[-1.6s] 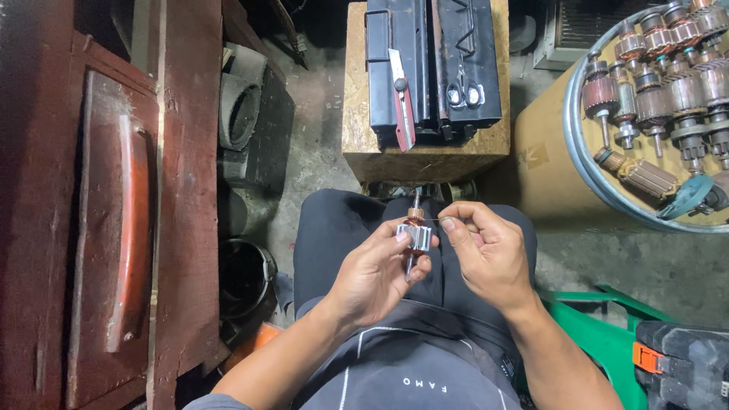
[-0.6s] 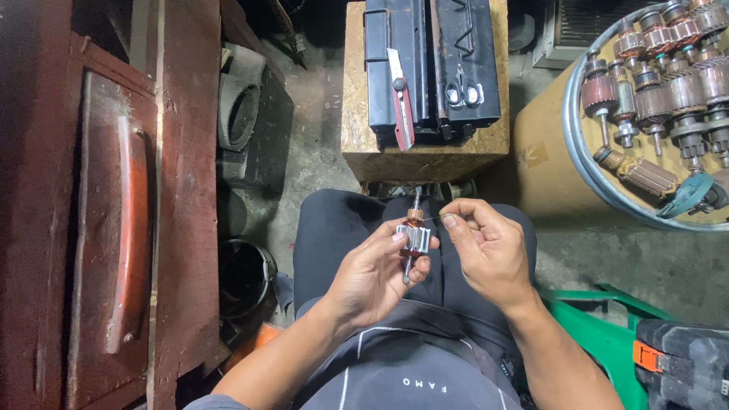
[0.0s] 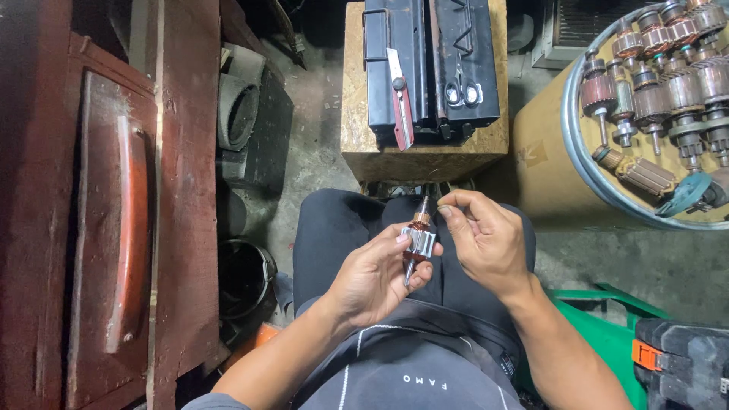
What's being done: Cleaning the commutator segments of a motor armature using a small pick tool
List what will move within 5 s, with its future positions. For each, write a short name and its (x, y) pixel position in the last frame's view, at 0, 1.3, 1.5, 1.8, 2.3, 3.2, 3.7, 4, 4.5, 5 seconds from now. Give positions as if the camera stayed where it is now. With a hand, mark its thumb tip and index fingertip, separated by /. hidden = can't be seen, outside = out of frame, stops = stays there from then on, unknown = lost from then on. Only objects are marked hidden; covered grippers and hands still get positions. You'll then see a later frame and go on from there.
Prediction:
left hand: (408, 237)/(426, 225) (412, 247)/(411, 215) (415, 250)/(406, 213) (410, 252)/(398, 216) (413, 256)/(397, 225) (412, 260)/(413, 229) (407, 249)/(426, 230) stops
right hand: (448, 205)/(440, 204) (441, 214)/(436, 215) (435, 229)/(430, 230) (435, 243)/(427, 243) (436, 258)/(427, 245) (459, 239)/(428, 238) (462, 233)/(441, 226) (453, 226)/(445, 223) (446, 228)/(444, 227) (443, 221)/(440, 219)

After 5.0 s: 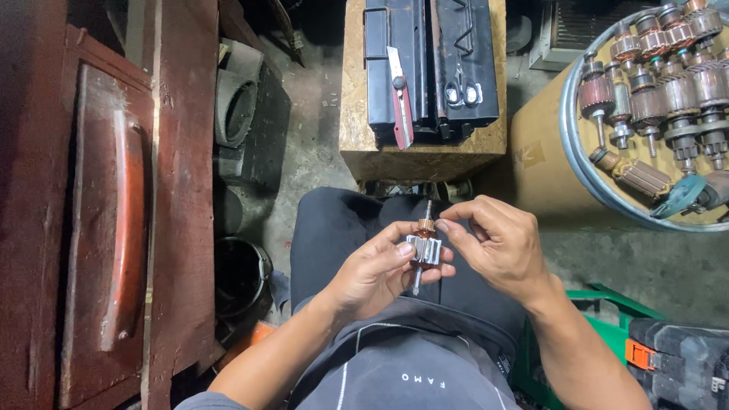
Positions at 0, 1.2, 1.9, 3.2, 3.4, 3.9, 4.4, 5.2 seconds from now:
left hand: (411, 247)/(431, 228) (413, 254)/(408, 219) (407, 250)/(413, 219) (412, 249)/(424, 219) (410, 247)/(422, 216) (407, 248)/(423, 216) (400, 244)/(422, 210) (409, 251)/(418, 209)
right hand: (444, 219)/(441, 218) (442, 240)/(425, 236) (454, 231)/(429, 234) (451, 233)/(431, 231) (449, 232)/(433, 230) stops

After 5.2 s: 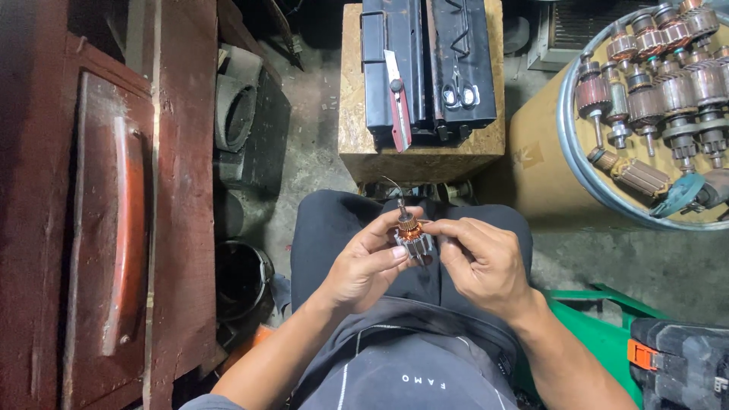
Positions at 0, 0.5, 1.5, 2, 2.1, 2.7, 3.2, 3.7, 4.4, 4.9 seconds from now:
left hand: (407, 252)/(416, 209) (406, 252)/(417, 209) (406, 253)/(418, 210) (409, 252)/(409, 209) (413, 255)/(406, 211) (417, 262)/(400, 218) (416, 257)/(403, 215) (409, 255)/(404, 210) (400, 252)/(411, 208) (395, 248)/(410, 208)

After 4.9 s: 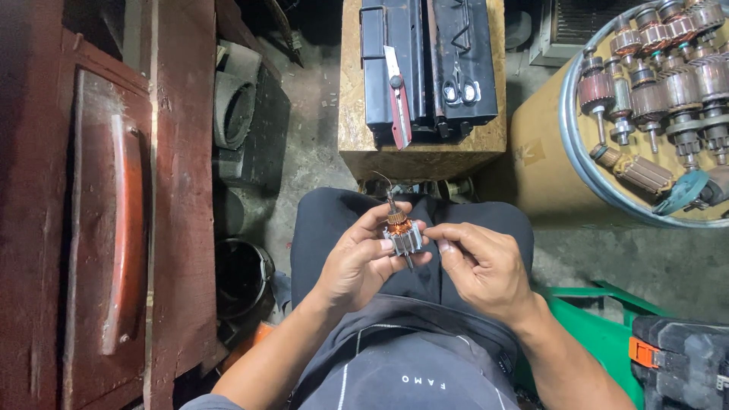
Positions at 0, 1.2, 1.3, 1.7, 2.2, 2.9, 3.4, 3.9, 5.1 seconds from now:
small copper-wound motor armature: (403, 237) (402, 224) (402, 223) (404, 222) (406, 221) (403, 221) (400, 225) (400, 230) (409, 253)
left hand: (394, 246)/(410, 206) (386, 221)/(411, 204) (385, 221)/(411, 205) (388, 224)/(400, 196) (400, 228)/(401, 201) (398, 221)/(398, 197) (395, 228)/(396, 205) (407, 244)/(400, 204) (427, 268)/(426, 231)
right hand: (445, 238)/(428, 233) (432, 249)/(422, 243) (429, 250)/(419, 244) (424, 247)/(423, 237) (414, 245)/(424, 227) (413, 236)/(419, 224) (410, 240)/(417, 230) (433, 249)/(434, 229) (428, 252)/(429, 228)

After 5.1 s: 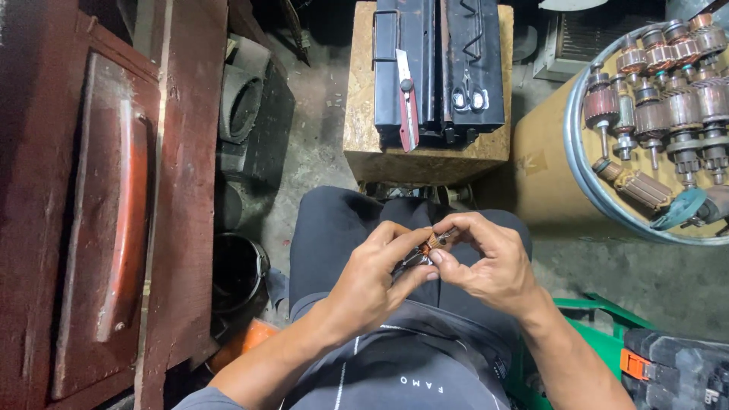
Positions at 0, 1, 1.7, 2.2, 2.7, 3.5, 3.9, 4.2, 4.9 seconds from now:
small copper-wound motor armature: (417, 254) (418, 249) (422, 246) (431, 251) (436, 269) (441, 274) (450, 277) (454, 275) (454, 258)
left hand: (434, 269)/(435, 233) (428, 260)/(429, 228) (426, 259)/(415, 223) (422, 280)/(425, 231) (426, 292)/(426, 249) (430, 295)/(432, 253) (441, 296)/(450, 255) (444, 291)/(452, 252) (442, 275)/(445, 239)
right hand: (435, 253)/(438, 230) (430, 243)/(433, 221) (435, 265)/(441, 236) (446, 274)/(450, 238) (449, 296)/(454, 250) (458, 298)/(458, 255) (470, 295)/(472, 261) (472, 292)/(470, 254) (475, 279)/(469, 241)

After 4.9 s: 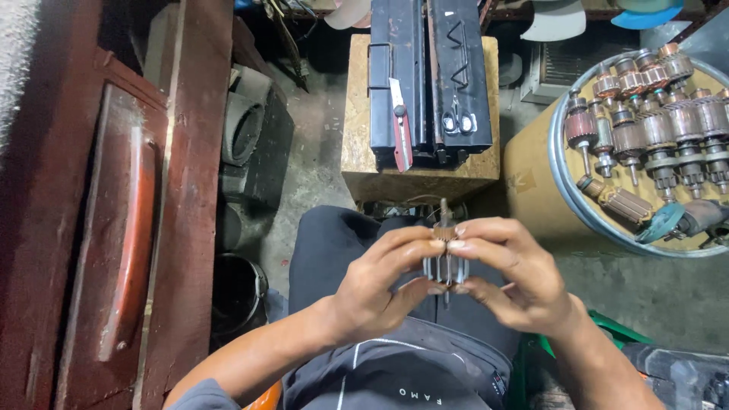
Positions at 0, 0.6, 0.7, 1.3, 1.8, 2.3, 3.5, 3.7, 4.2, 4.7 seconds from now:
small copper-wound motor armature: (445, 265) (412, 234) (409, 235) (409, 250) (410, 252) (409, 252) (404, 246) (403, 246) (406, 236) (408, 236)
left hand: (434, 281)/(436, 247) (397, 246)/(392, 205) (396, 251)/(391, 200) (405, 273)/(396, 216) (405, 272)/(400, 224) (402, 268)/(399, 227) (396, 262)/(391, 222) (394, 257)/(389, 221) (395, 244)/(409, 220) (395, 239)/(409, 223)
right hand: (466, 285)/(459, 248) (428, 266)/(438, 214) (426, 265)/(436, 217) (435, 253)/(434, 234) (437, 250)/(431, 241) (439, 254)/(432, 247) (433, 266)/(426, 256) (431, 266)/(424, 253) (427, 262)/(419, 253) (428, 270)/(422, 256)

